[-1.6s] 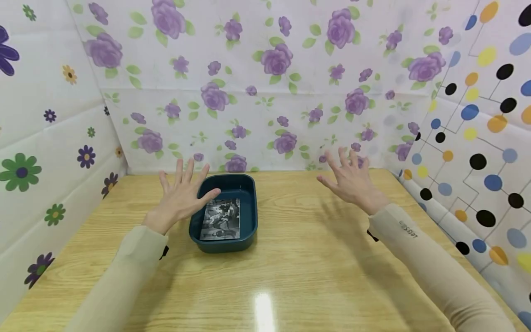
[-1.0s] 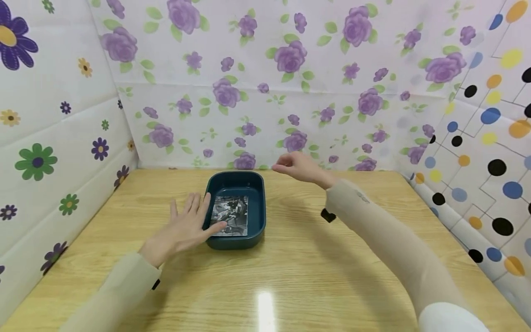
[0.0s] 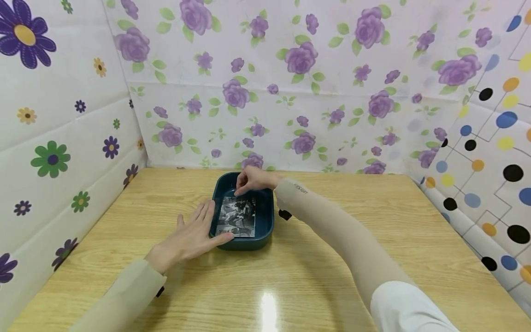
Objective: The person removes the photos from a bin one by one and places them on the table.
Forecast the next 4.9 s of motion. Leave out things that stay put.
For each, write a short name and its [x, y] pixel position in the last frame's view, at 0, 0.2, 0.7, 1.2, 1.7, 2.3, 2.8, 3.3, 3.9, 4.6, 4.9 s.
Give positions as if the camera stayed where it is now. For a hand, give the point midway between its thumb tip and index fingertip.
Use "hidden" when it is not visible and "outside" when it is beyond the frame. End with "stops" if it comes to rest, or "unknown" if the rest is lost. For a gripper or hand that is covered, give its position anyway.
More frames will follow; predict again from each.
black-and-white group scene photo: [236, 217] [236, 217] [237, 217] [237, 216] [238, 213] [260, 179] [308, 189] [312, 192] stops
right hand: [235, 193] [236, 197] [238, 202] [238, 205] [236, 200] [259, 163] [302, 172] [306, 179] [290, 178] [241, 193] [235, 203]

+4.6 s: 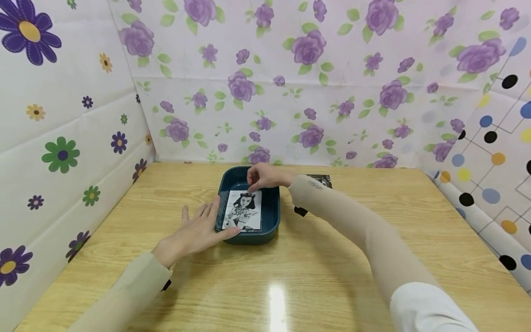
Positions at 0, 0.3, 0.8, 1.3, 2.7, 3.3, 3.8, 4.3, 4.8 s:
white photo of long-haired woman: [242, 210] [243, 210] [242, 209] [246, 188] [355, 189] stops
right hand: [247, 188] [241, 198] [239, 201] [242, 177] [346, 179] [345, 181] [303, 166] [256, 177] [245, 193]

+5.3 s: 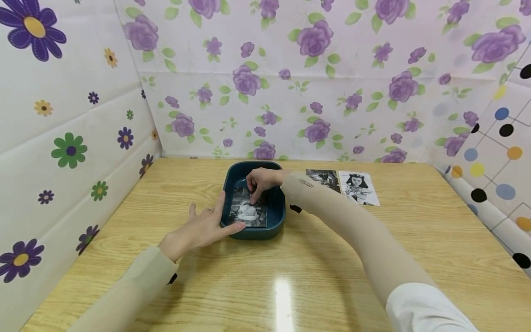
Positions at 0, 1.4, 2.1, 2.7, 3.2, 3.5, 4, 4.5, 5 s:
gray photo of figure in white dress: [249, 207] [324, 163] [402, 186] [394, 188] stops
right hand: [249, 195] [321, 152] [394, 169] [386, 177] [360, 168] [311, 165] [253, 179] [248, 194] [248, 194]

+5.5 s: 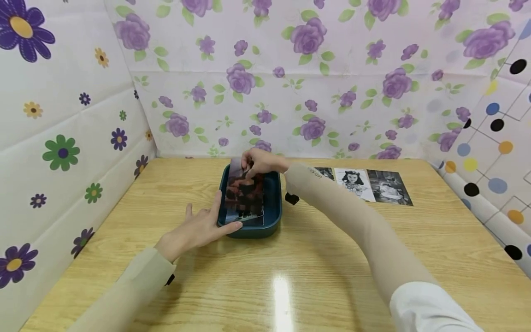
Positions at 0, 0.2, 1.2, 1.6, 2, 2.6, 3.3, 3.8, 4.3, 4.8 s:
dark reddish photo: [245, 186] [266, 166] [444, 185] [435, 186] [425, 187] [428, 191] stops
blue photo of figure in black: [249, 219] [249, 219] [249, 219] [249, 219] [249, 219] [249, 219] [249, 219] [249, 219] [247, 206] [246, 204]
right hand: [244, 173] [265, 153] [429, 166] [420, 172] [409, 175] [391, 166] [280, 160] [247, 182] [246, 190] [243, 195]

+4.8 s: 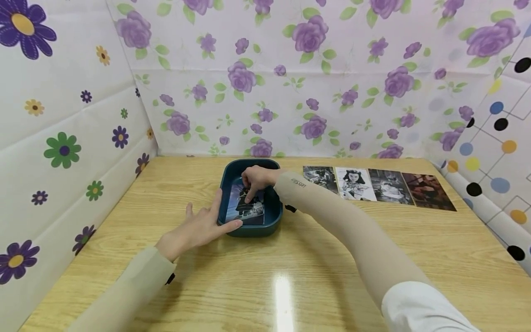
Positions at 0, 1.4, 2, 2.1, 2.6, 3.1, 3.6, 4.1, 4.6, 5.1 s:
blue photo of figure in black: [246, 203] [314, 202] [329, 225] stops
dark purple portrait photo: hidden [247, 205] [247, 205] [247, 205] [247, 205] [247, 205] [246, 203] [247, 194] [281, 174] [350, 198]
right hand: [244, 194] [307, 185] [320, 209] [320, 209] [283, 185] [248, 187] [246, 193] [247, 181] [280, 164] [341, 186]

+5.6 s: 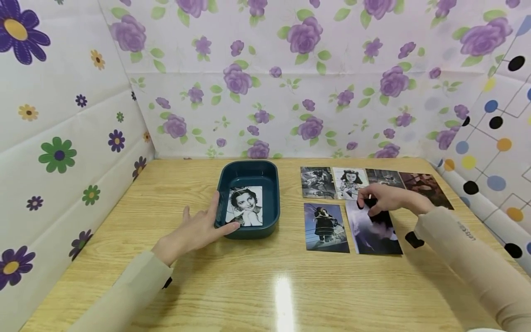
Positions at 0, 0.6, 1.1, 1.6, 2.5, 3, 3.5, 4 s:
black-and-white close-up portrait photo: [244, 206] [244, 206] [244, 206] [244, 206] [243, 201] [271, 181] [364, 193] hidden
right hand: [361, 210] [345, 202] [265, 178] [245, 193] [242, 189] [271, 169] [356, 180] unknown

